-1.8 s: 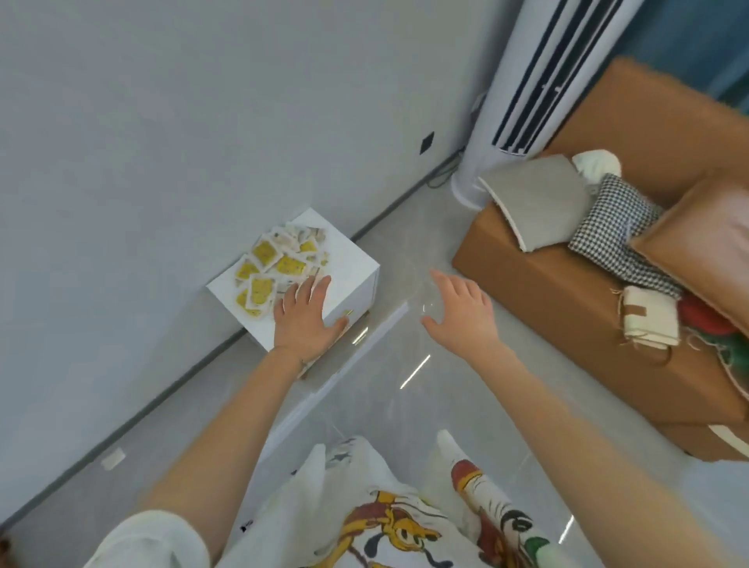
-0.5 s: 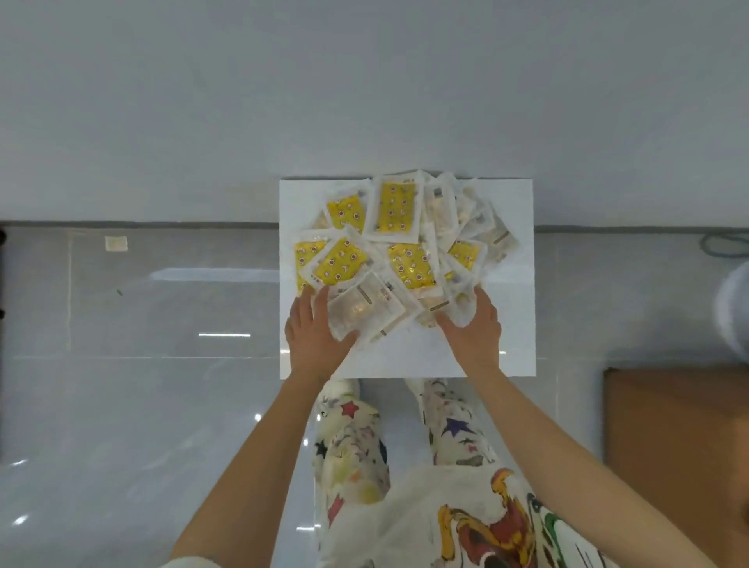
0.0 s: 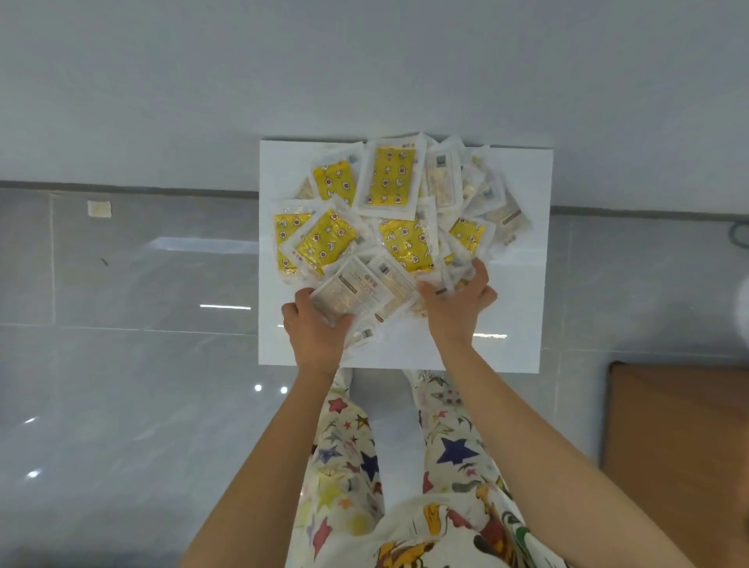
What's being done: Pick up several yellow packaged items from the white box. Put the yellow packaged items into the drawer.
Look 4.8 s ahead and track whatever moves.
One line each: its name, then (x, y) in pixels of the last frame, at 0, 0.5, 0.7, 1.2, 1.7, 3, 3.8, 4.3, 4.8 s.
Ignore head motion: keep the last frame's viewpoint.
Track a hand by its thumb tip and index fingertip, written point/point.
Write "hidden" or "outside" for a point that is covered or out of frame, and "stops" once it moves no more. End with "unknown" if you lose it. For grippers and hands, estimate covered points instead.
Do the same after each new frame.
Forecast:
bunch of yellow-and-white packets: (349, 295) (337, 311) (341, 317) (274, 342) outside outside outside outside outside
bunch of yellow-and-white packets: (435, 285) (417, 303) (412, 302) (390, 311) outside outside outside outside outside
left hand: (351, 316)/(314, 291) (331, 321)/(307, 307) (339, 331)/(313, 313) (277, 358)/(245, 344) outside outside outside outside outside
right hand: (419, 282)/(474, 259) (426, 313)/(452, 302) (403, 312)/(448, 289) (401, 326)/(432, 281) outside outside outside outside outside

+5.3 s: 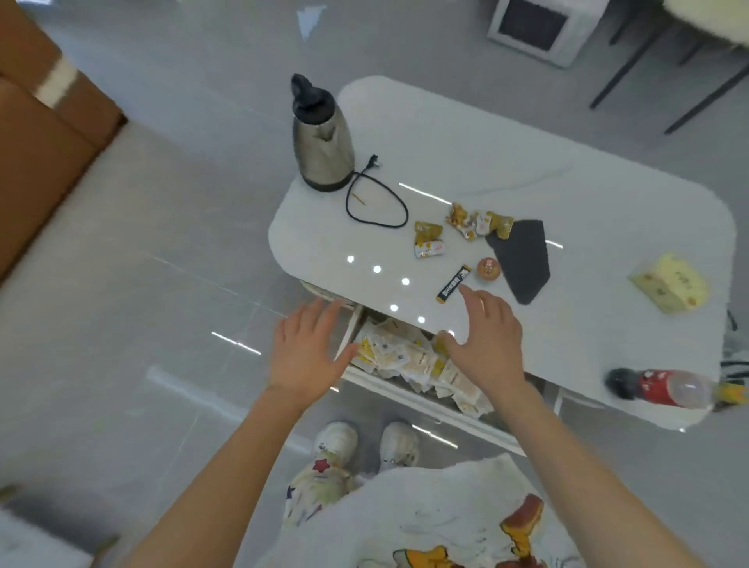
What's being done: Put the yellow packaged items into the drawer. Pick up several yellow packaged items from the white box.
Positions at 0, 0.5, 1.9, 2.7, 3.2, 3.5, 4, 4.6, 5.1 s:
left hand: (354, 341)/(335, 297) (49, 440)/outside outside outside outside outside outside outside outside
right hand: (442, 329)/(463, 285) (164, 378)/(151, 294) outside outside outside outside outside outside outside

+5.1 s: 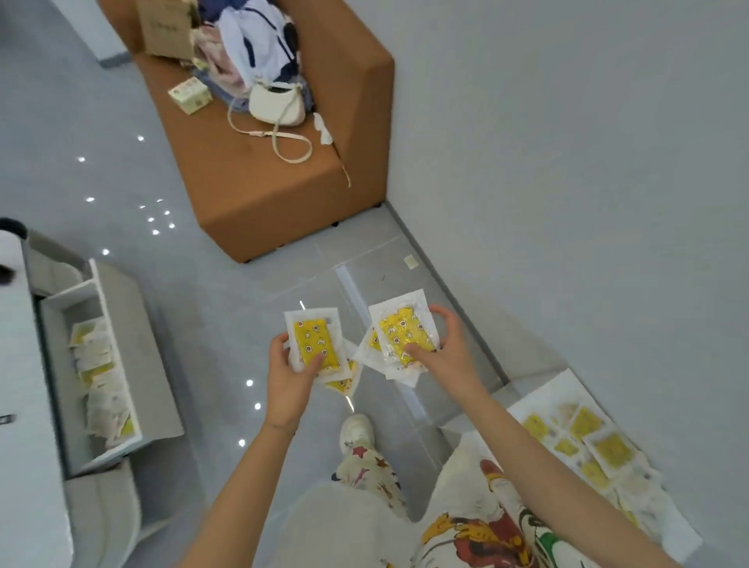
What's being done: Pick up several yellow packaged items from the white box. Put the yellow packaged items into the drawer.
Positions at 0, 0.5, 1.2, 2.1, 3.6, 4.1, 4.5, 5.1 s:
bunch of yellow-and-white packets: (318, 345) (150, 328) (22, 327) (53, 411) (102, 424) (102, 424) (102, 424) hidden
bunch of yellow-and-white packets: (401, 334) (218, 272) (59, 217) (34, 317) (78, 367) (78, 367) (78, 367) hidden
left hand: (325, 352)/(300, 334) (159, 331)/(125, 326) (26, 324)/outside (56, 409)/(50, 423) outside outside outside outside
right hand: (405, 349)/(424, 310) (226, 282)/(237, 241) (75, 221)/(71, 192) (41, 316)/(44, 301) outside outside outside outside

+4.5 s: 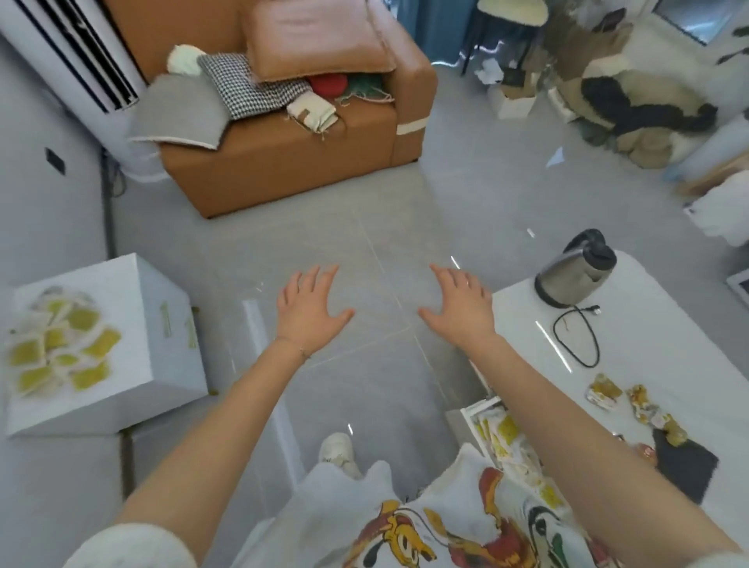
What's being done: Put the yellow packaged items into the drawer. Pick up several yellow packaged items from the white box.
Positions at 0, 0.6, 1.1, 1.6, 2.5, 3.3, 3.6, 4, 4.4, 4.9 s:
bunch of yellow-and-white packets: (26, 357) (26, 357) (26, 357) (26, 357) (26, 357) (20, 364) (24, 371) (29, 365) (2, 363) outside
bunch of yellow-and-white packets: (102, 343) (102, 343) (102, 343) (102, 343) (102, 343) (101, 310) (99, 300) (83, 286) (38, 301) outside
left hand: (352, 304)/(331, 260) (158, 274)/(106, 245) (60, 252)/(2, 258) outside (37, 351)/(26, 380) (33, 362)/(28, 365) (33, 369)/(32, 372) (35, 364)/(31, 374) (11, 360)/(4, 372) outside
right hand: (420, 306)/(437, 262) (227, 242)/(229, 198) (124, 203)/(105, 170) (17, 225)/outside (71, 314)/(63, 294) (70, 295)/(74, 291) (68, 284)/(70, 277) (61, 271)/(58, 267) (12, 281)/(2, 276) outside

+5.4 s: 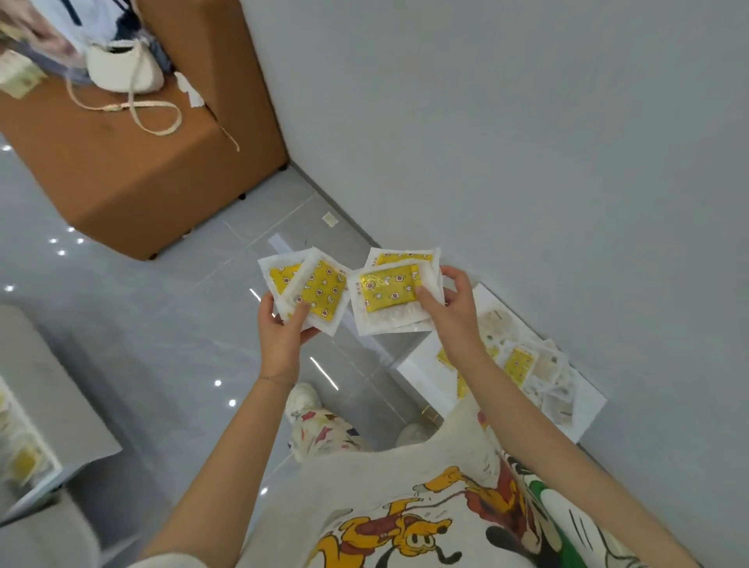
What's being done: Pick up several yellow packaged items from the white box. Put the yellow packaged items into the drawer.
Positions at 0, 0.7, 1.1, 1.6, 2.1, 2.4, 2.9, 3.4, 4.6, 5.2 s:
bunch of yellow-and-white packets: (311, 288) outside outside outside outside outside (14, 441) outside hidden hidden
bunch of yellow-and-white packets: (394, 290) (97, 275) outside outside outside outside outside outside hidden hidden
left hand: (307, 300)/(292, 285) outside outside outside outside outside (22, 441)/(16, 454) outside outside outside
right hand: (417, 288)/(433, 270) (104, 272)/(114, 243) outside outside outside outside outside outside outside outside

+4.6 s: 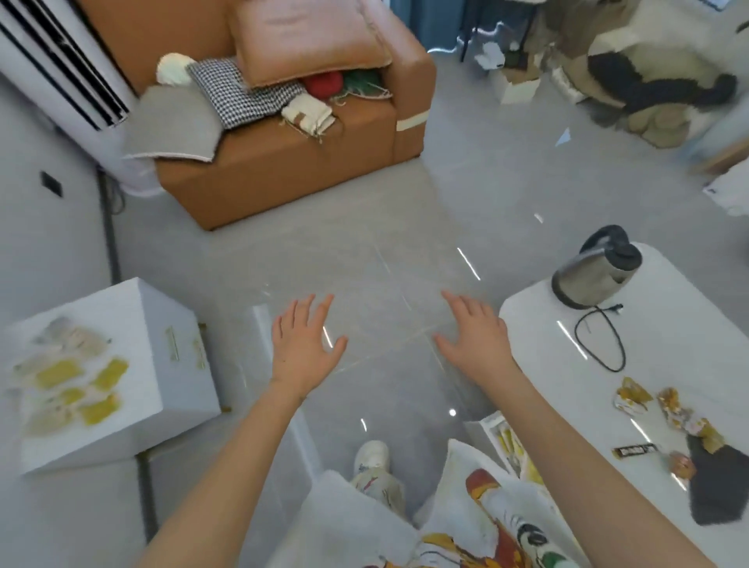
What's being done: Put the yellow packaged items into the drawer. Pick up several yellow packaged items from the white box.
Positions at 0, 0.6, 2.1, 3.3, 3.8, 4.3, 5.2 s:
bunch of yellow-and-white packets: (47, 419) (47, 419) (47, 419) (73, 420) (102, 411) (84, 417) outside
bunch of yellow-and-white packets: (57, 374) (57, 374) (57, 374) (78, 355) (83, 361) (51, 365) outside
left hand: (344, 335)/(327, 295) (195, 312)/(169, 298) outside (67, 424)/(69, 423) (108, 408)/(97, 426) (86, 414)/(79, 424) outside
right hand: (436, 332)/(448, 289) (271, 262)/(266, 226) outside (90, 344)/(74, 333) (93, 362)/(84, 351) (67, 357)/(57, 362) outside

